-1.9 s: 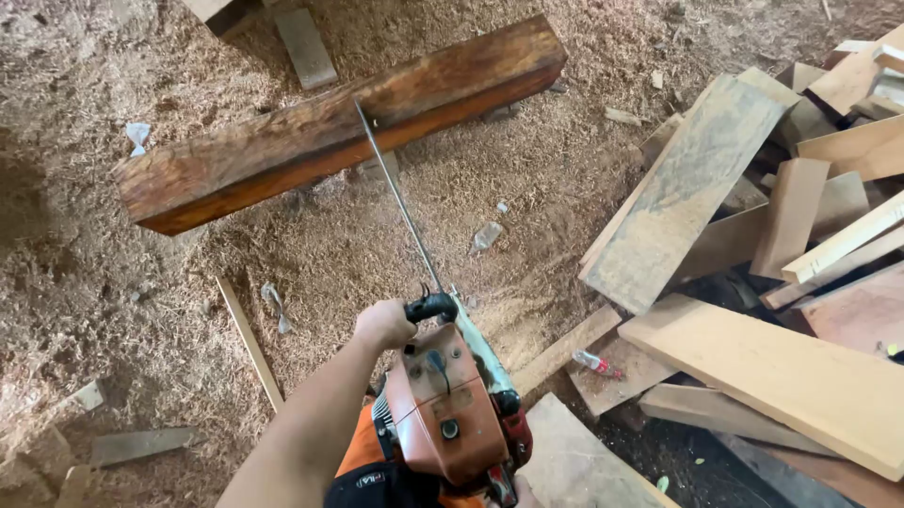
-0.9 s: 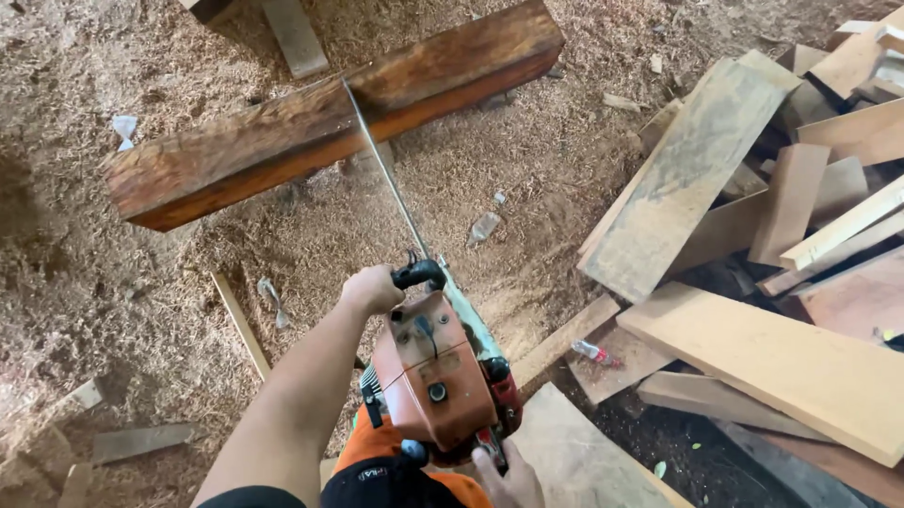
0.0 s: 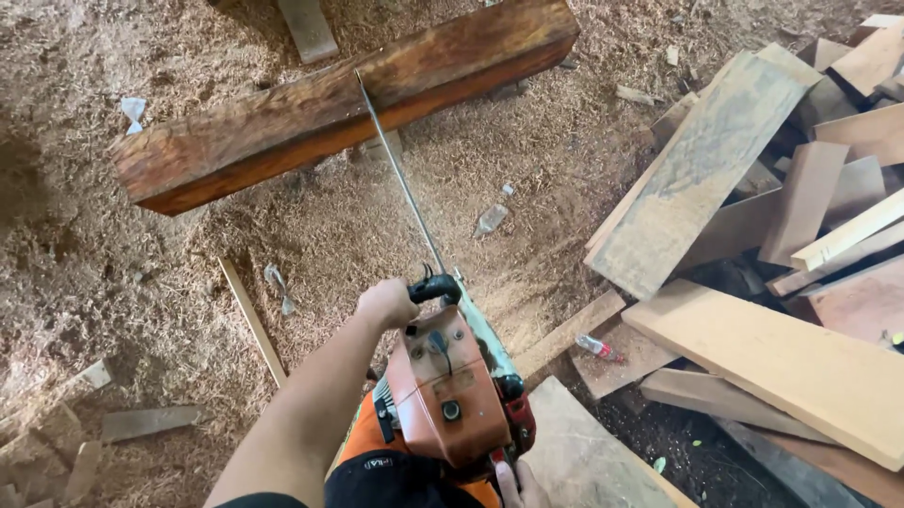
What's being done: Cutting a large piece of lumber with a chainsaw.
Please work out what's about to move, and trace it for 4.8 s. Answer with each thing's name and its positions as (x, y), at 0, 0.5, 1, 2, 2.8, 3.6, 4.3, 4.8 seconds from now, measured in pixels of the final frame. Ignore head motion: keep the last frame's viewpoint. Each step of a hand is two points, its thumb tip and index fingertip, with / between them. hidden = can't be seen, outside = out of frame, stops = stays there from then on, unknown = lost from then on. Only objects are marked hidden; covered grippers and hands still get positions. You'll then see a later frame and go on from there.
orange chainsaw: (448, 375) (451, 382) (440, 350) (445, 369) (446, 366) (451, 384) (453, 375) (436, 355)
left hand: (411, 311)/(405, 298) (414, 319)/(407, 309) (398, 283)/(391, 275) (406, 306)/(401, 294) (404, 303)/(396, 292) (409, 323)/(402, 314) (414, 316)/(407, 305) (394, 290)/(387, 279)
right hand: (506, 466)/(504, 467) (508, 472)/(507, 469) (497, 429)/(496, 448) (501, 448)/(497, 450) (503, 444)/(499, 461) (514, 460)/(514, 480) (513, 457)/(508, 460) (497, 436)/(491, 455)

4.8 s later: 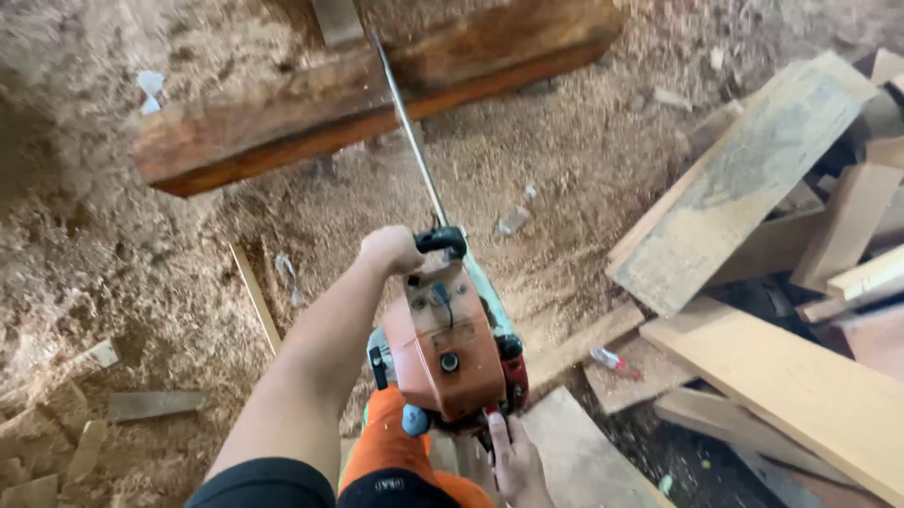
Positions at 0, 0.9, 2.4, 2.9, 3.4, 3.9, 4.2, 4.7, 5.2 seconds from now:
orange chainsaw: (446, 332) (459, 351) (422, 283) (431, 289) (432, 286) (436, 301) (424, 269) (418, 278) (433, 305)
left hand: (413, 263)/(406, 253) (426, 284)/(418, 275) (389, 216)/(380, 220) (396, 217)/(390, 222) (395, 215)/(391, 220) (402, 224)/(399, 223) (392, 199)/(389, 198) (387, 209)/(382, 211) (398, 235)/(393, 240)
right hand: (497, 417)/(489, 436) (512, 435)/(508, 453) (476, 379)/(469, 396) (486, 395)/(482, 393) (486, 387)/(477, 394) (493, 403)/(489, 389) (472, 362)/(466, 372) (470, 371)/(462, 392) (489, 402)/(478, 415)

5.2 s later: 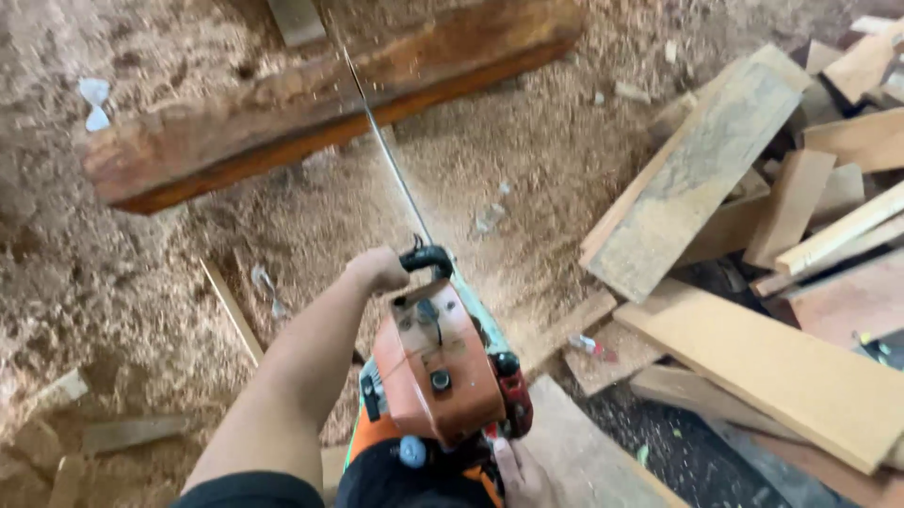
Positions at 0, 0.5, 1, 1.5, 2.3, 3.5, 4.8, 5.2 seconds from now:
orange chainsaw: (438, 349) (444, 345) (444, 348) (441, 329) (427, 335) (441, 362) (402, 292) (397, 281)
left hand: (396, 281)/(390, 285) (406, 278)/(399, 281) (404, 281)/(403, 278) (404, 259)/(399, 256) (421, 251)/(387, 255) (433, 279)/(400, 290) (395, 203)/(363, 215) (390, 193)/(361, 207)
right hand: (503, 443)/(492, 455) (506, 435)/(496, 453) (509, 437)/(496, 433) (505, 418)/(489, 424) (485, 427)/(480, 448) (504, 452)/(496, 452) (457, 378)/(455, 400) (452, 367)/(451, 389)

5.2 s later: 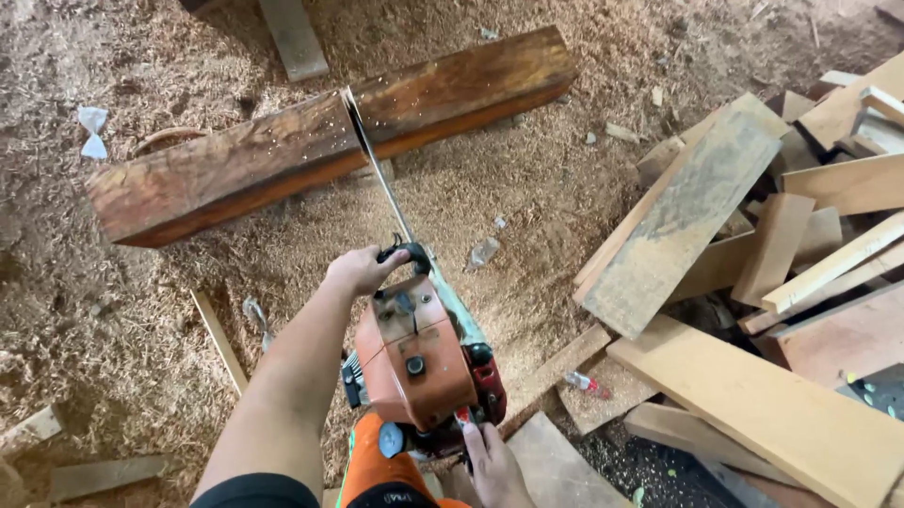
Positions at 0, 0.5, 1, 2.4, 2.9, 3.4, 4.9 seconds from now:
orange chainsaw: (415, 340) (425, 387) (430, 392) (426, 415) (445, 445) (482, 400) (294, 215)
left hand: (406, 255)/(376, 264) (415, 301)/(385, 312) (422, 308)/(394, 314) (422, 344)/(395, 335) (410, 374)/(399, 362) (434, 360)/(422, 361) (233, 244)/(234, 256)
right hand: (471, 427)/(470, 447) (487, 483)/(485, 484) (483, 499)/(483, 480) unknown

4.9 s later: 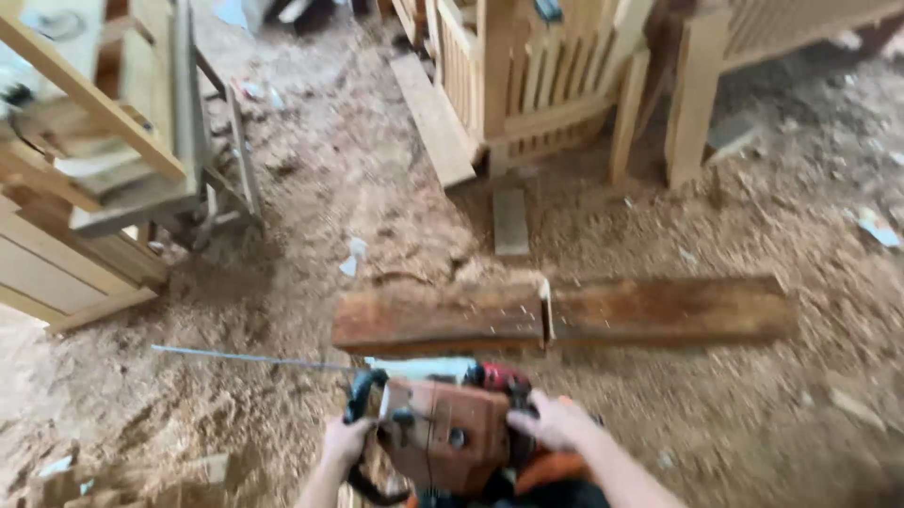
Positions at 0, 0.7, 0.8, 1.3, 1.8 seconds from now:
orange chainsaw: (435, 423) (428, 403) (435, 410) (490, 475) (533, 461)
left hand: (373, 416)/(367, 426) (362, 406)/(356, 415) (368, 410)/(363, 417) (413, 459)/(406, 469) (458, 453)/(452, 465)
right hand: (511, 422)/(532, 407) (499, 394)/(522, 381) (509, 403)/(531, 386) (581, 478)/(598, 450) (616, 458)/(632, 441)

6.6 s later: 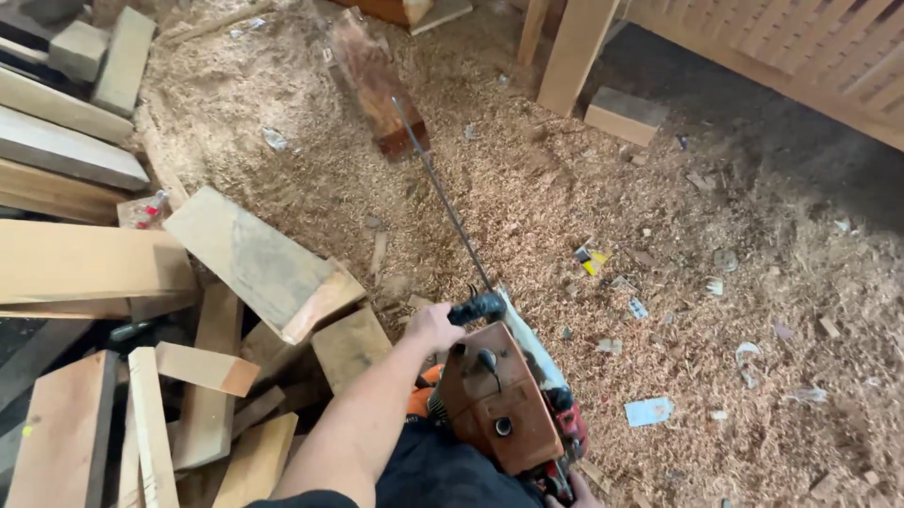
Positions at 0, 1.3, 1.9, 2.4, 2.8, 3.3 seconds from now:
orange chainsaw: (497, 389) (487, 362) stops
left hand: (462, 331)/(452, 315) (452, 305)/(445, 290) stops
right hand: (546, 491)/(562, 465) (540, 463)/(555, 439) stops

